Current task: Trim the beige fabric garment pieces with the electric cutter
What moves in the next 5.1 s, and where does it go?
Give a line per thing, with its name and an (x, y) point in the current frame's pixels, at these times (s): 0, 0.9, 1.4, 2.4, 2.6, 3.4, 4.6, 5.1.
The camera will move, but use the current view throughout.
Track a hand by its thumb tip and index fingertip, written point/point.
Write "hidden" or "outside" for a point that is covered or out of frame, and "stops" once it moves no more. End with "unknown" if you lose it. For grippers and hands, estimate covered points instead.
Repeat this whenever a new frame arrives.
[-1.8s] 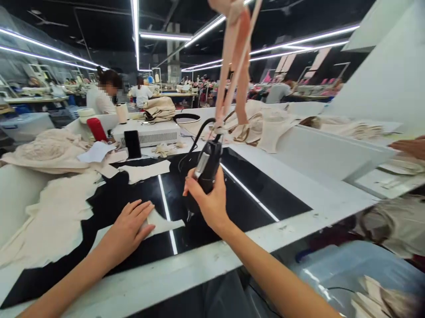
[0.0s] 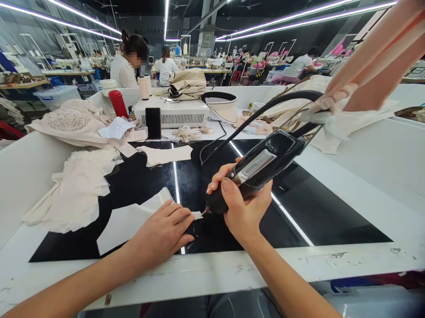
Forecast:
black electric cutter: (256, 170) (254, 163) (247, 163) (257, 168) (254, 168) (252, 168) (234, 165) (245, 169)
left hand: (193, 237)/(195, 218) (191, 233)/(194, 217) (191, 234)/(192, 217) (193, 234)/(193, 219) (191, 234)/(194, 216) (181, 230)/(184, 219) (184, 232)/(186, 221) (181, 230)/(187, 223)
right hand: (216, 176)/(239, 168) (219, 166)/(236, 164) (212, 167)/(230, 166) (217, 172)/(238, 164) (215, 173)/(235, 166) (219, 172)/(237, 164) (199, 171)/(219, 161) (208, 173)/(229, 166)

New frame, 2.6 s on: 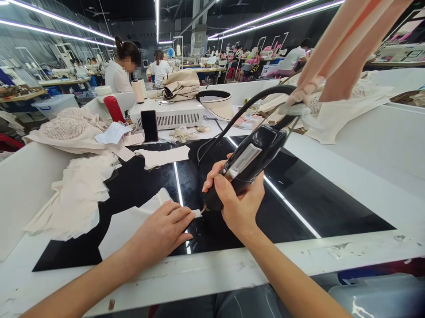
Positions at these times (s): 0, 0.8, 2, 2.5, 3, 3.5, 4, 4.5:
black electric cutter: (246, 164) (245, 165) (226, 163) (238, 166) (226, 166) (224, 166) (233, 165) (233, 171)
left hand: (193, 235)/(194, 216) (182, 230)/(185, 219) (185, 232)/(186, 221) (181, 231)/(187, 224) stops
right hand: (209, 172)/(229, 164) (213, 171)/(231, 161) (193, 171)/(213, 160) (202, 172)/(223, 164) (193, 169)/(213, 166) (195, 170)/(211, 168) (202, 170)/(219, 165) (197, 180)/(213, 172)

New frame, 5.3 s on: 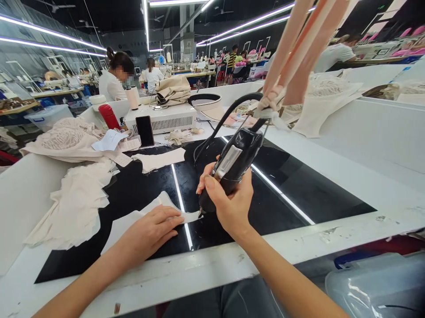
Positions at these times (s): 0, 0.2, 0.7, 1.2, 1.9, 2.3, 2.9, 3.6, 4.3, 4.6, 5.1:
black electric cutter: (232, 166) (233, 160) (229, 156) (215, 154) (208, 158) (210, 157) (211, 158) (208, 166) (211, 168) (216, 170) (242, 169)
beige fabric piece: (145, 219) (155, 222) (169, 232) (168, 230) (167, 231) (166, 232) (165, 233) (165, 236) (167, 233) (173, 213) (175, 219)
left hand: (175, 229)/(184, 221) (160, 217)/(169, 214) (176, 211)/(181, 210) (181, 220)/(182, 210) (182, 224)/(185, 210) (181, 223)/(183, 211) (180, 223)/(186, 208) (179, 223)/(190, 203) (172, 228)/(180, 222) (165, 223)/(180, 218) (170, 199)/(180, 197)
right hand: (201, 173)/(217, 169) (204, 166)/(219, 164) (203, 161)/(218, 158) (192, 158)/(206, 156) (184, 165)/(199, 160) (188, 162)/(202, 159) (187, 166)/(199, 163) (182, 175)/(194, 170) (185, 177)/(206, 172) (187, 178)/(216, 173) (210, 171)/(227, 168)

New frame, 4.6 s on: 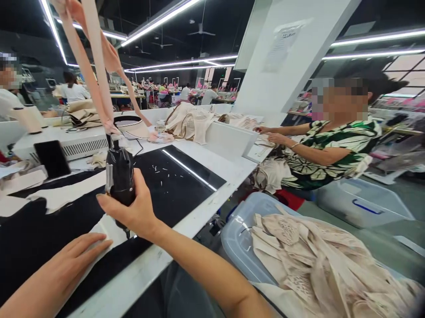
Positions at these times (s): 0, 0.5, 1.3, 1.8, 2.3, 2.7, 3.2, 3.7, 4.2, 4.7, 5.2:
black electric cutter: (121, 184) (128, 179) (130, 177) (112, 165) (102, 163) (101, 163) (106, 165) (113, 163) (114, 155) (125, 158) (125, 158)
beige fabric piece: (100, 243) (97, 248) (100, 253) (105, 252) (105, 255) (106, 256) (104, 256) (106, 255) (102, 259) (104, 257) (105, 256)
left hand: (89, 261)/(109, 244) (87, 228)/(104, 221) (105, 225)/(119, 221) (106, 230)/(122, 221) (106, 230)/(122, 221) (105, 231)/(121, 221) (105, 232)/(120, 225) (104, 233)/(121, 224) (105, 233)/(121, 224) (107, 230)/(121, 224) (107, 230)/(121, 224)
right hand: (92, 200)/(119, 187) (112, 186)/(129, 180) (121, 188)/(134, 177) (107, 173)/(123, 165) (100, 172)/(116, 163) (101, 172)/(115, 164) (105, 174)/(121, 166) (110, 172)/(124, 164) (109, 173)/(133, 148) (124, 212)/(123, 214) (134, 210)/(126, 211)

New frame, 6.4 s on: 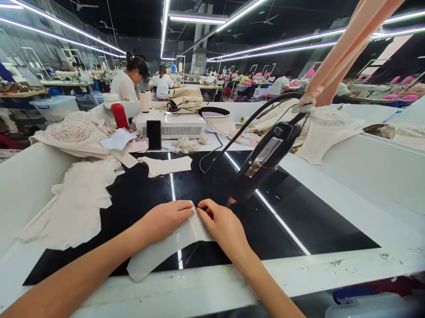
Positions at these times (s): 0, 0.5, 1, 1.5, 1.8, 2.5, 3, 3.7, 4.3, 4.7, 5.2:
black electric cutter: (266, 160) (266, 160) (251, 162) (235, 164) (237, 165) (238, 166) (244, 169) (258, 172) (251, 174) (251, 176) (278, 181)
left hand: (183, 215)/(194, 216) (181, 215)/(194, 216) (183, 213)/(194, 211) (191, 219)/(194, 221) (187, 220)/(194, 222) (185, 220)/(193, 223) (186, 220)/(193, 222) (194, 225)/(197, 230) (190, 229)/(197, 232) (190, 230)/(198, 231) (192, 229)/(199, 229)
right hand: (200, 207)/(197, 210) (252, 203)/(253, 196) (224, 156)/(266, 130) (204, 168)/(225, 151) (208, 168)/(223, 164) (208, 170)/(224, 164) (214, 172)/(231, 168) (215, 180)/(244, 162) (216, 180)/(234, 171) (218, 182)/(234, 174) (235, 185)/(255, 178)

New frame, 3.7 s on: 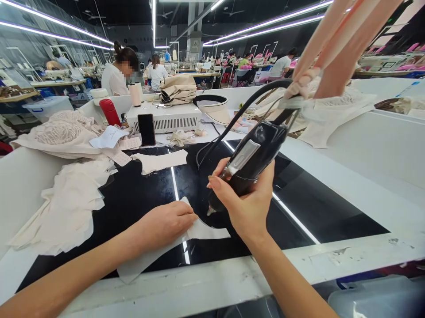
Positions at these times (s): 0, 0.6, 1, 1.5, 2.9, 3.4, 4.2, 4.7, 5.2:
black electric cutter: (248, 163) (241, 166) (242, 167) (270, 171) (266, 174) (274, 172) (265, 186) stops
beige fabric piece: (173, 235) (171, 233) (171, 233) (171, 232) (170, 228) (169, 225) stops
left hand: (190, 221)/(193, 225) (186, 224)/(193, 227) (186, 226)/(195, 226) (188, 225)/(195, 225) (197, 233)/(204, 235) (196, 230)/(201, 228) (196, 232)/(207, 230) stops
right hand: (204, 174)/(236, 152) (205, 174)/(225, 163) (208, 176)/(225, 166) (225, 178)/(247, 169) (223, 181)/(244, 171) (229, 178)/(251, 171) (220, 191)/(242, 181) (221, 194)/(244, 183) (220, 191)/(243, 181)

